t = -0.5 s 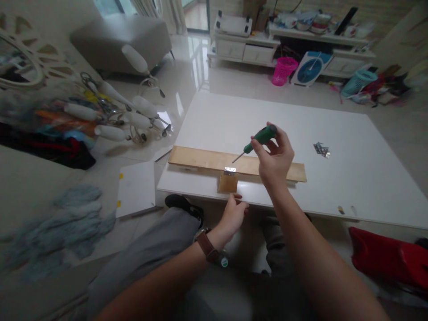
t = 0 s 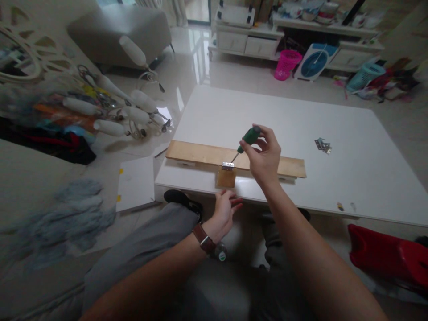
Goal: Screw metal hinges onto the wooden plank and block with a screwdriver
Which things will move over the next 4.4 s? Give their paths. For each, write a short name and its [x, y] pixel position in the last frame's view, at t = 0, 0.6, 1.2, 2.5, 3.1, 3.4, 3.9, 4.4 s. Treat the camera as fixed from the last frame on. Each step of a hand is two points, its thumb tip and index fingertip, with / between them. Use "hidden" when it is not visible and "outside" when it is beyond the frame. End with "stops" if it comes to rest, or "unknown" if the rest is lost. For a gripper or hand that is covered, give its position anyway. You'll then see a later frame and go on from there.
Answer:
left hand: [234, 194]/[229, 191] [225, 189]/[223, 186] [227, 188]/[224, 187] [224, 188]/[215, 182] [231, 157]/[231, 138] [240, 154]/[247, 132] [245, 154]/[250, 137] [244, 151]/[249, 136]

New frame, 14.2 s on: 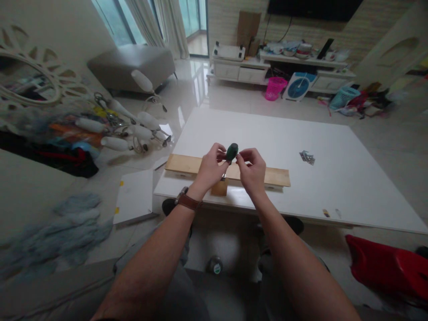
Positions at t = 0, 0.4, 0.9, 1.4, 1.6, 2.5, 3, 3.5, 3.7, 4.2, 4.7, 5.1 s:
right hand: [237, 154]/[239, 157] [231, 158]/[237, 156] [230, 160]/[234, 157] [233, 158]/[236, 157] [230, 160]/[237, 156] [235, 156]/[238, 157] [226, 161]/[233, 157] [235, 156]/[237, 157] [235, 159]/[236, 158] [238, 168]/[239, 167] [242, 179]/[244, 175] [232, 179]/[232, 177]

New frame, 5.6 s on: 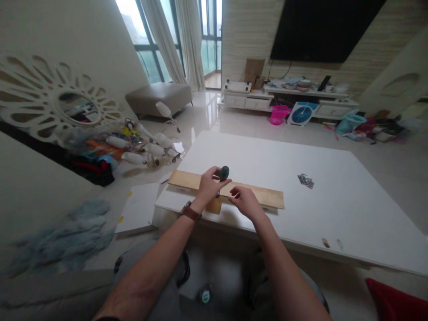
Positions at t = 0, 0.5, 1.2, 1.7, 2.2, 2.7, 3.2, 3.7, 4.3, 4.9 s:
right hand: [230, 198]/[229, 195] [221, 188]/[217, 184] [221, 187]/[219, 180] stops

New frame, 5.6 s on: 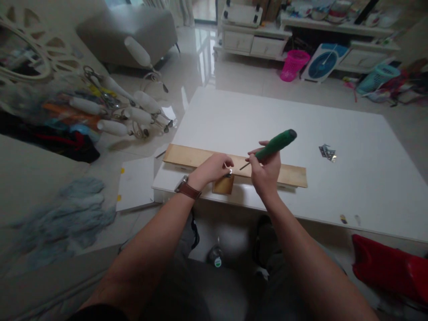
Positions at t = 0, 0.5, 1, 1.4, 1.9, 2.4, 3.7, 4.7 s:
green-handled screwdriver: [269, 150] [274, 149] [273, 147] [272, 150] [278, 149] [289, 153] [298, 150] [251, 161]
left hand: [228, 170]/[233, 170] [230, 172]/[229, 173] [230, 172]/[229, 173] [229, 171]/[229, 173] [230, 168]/[225, 170] [228, 166]/[222, 170] [226, 167]/[218, 173] [236, 177]/[237, 180]
right hand: [251, 155]/[259, 143] [263, 156]/[263, 150] [264, 153]/[266, 156] [264, 156]/[267, 159] [270, 157]/[271, 160] [279, 159]/[282, 163] [290, 156]/[291, 160] [246, 164]/[246, 167]

